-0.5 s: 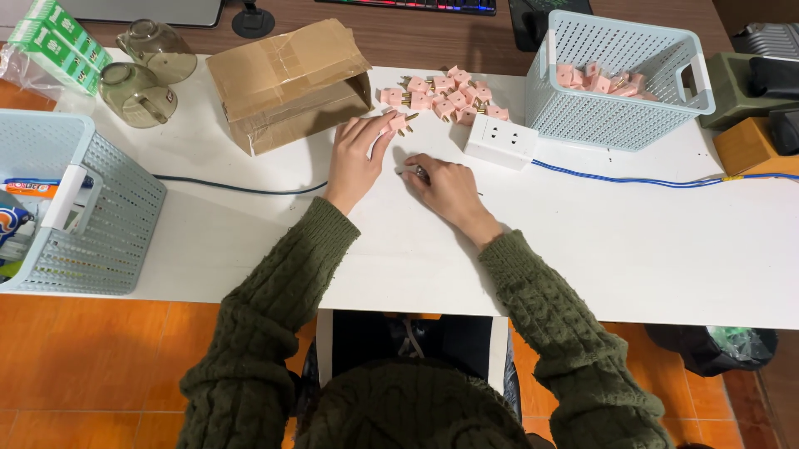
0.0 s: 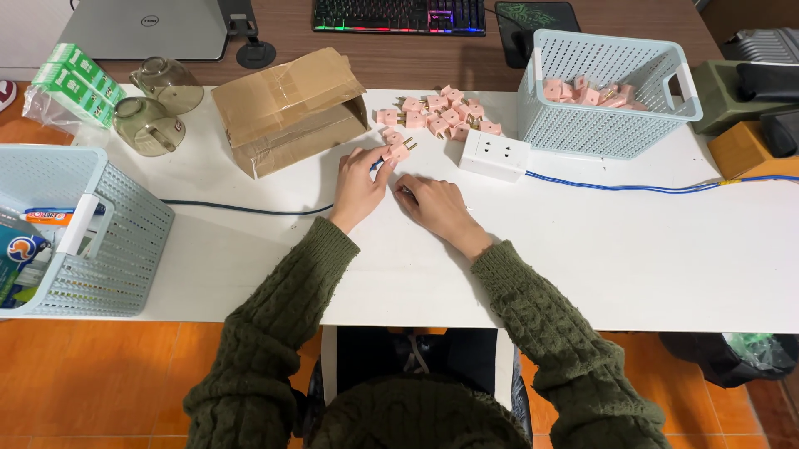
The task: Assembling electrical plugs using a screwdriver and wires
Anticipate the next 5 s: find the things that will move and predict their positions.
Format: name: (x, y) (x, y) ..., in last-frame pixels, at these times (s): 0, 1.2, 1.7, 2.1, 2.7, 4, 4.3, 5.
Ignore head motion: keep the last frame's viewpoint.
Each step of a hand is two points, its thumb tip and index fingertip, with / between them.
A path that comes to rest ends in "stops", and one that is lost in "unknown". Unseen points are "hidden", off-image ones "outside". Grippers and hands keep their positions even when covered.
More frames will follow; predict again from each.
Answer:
pink electrical plug: (399, 151) (407, 166) (404, 161) (379, 142) (389, 142) (397, 147) stops
clear-handled screwdriver: (406, 191) (425, 179) (444, 161) (449, 157) (430, 170) stops
left hand: (395, 161)/(390, 148) (409, 175)/(417, 168) (396, 158)/(401, 152) (371, 142)/(375, 137) (379, 146)/(384, 143) (395, 161)/(389, 151) stops
right hand: (401, 197)/(400, 190) (417, 182)/(413, 173) (435, 160)/(430, 151) (444, 163)/(458, 157) (427, 174)/(429, 165) (429, 168)/(422, 172) (424, 172)/(431, 168) (430, 168)/(425, 169)

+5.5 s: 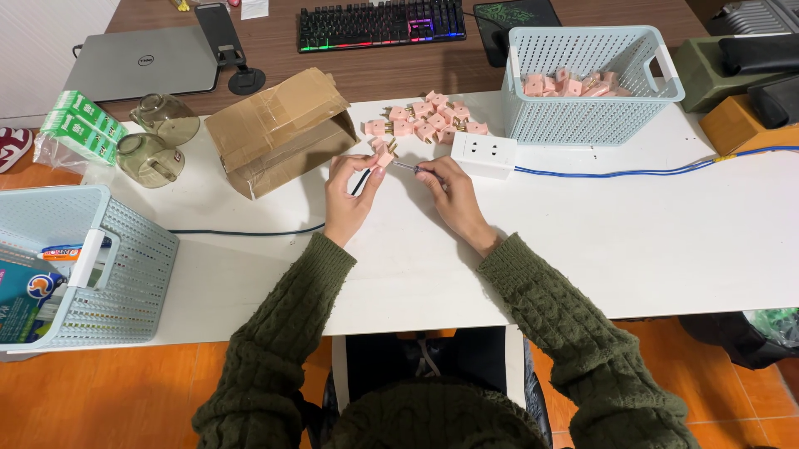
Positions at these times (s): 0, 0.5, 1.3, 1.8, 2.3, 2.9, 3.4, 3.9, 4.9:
pink electrical plug: (385, 157) (385, 158) (384, 159) (381, 159) (380, 157) (373, 162) (367, 152) (374, 154) (391, 175)
clear-handled screwdriver: (419, 171) (421, 173) (418, 173) (419, 175) (417, 177) (404, 184) (411, 181) (420, 183) hidden
white socket box with blue wire: (483, 155) (483, 155) (483, 155) (483, 155) (483, 155) (483, 155) (483, 155) (495, 152) (430, 193)
left hand: (379, 170)/(376, 162) (379, 170)/(376, 163) (379, 171)/(375, 164) (375, 170)/(373, 163) (374, 170)/(372, 162) (367, 170)/(367, 165) (364, 164)/(358, 149) (367, 166)/(363, 152) (361, 178)/(390, 175)
right hand: (418, 172)/(416, 168) (417, 177)/(423, 169) (421, 174)/(415, 171) (419, 183)/(421, 175) (415, 178)/(412, 175) (414, 186)/(407, 198) (420, 188)/(419, 179) (438, 168)/(435, 151) (428, 222)/(430, 172)

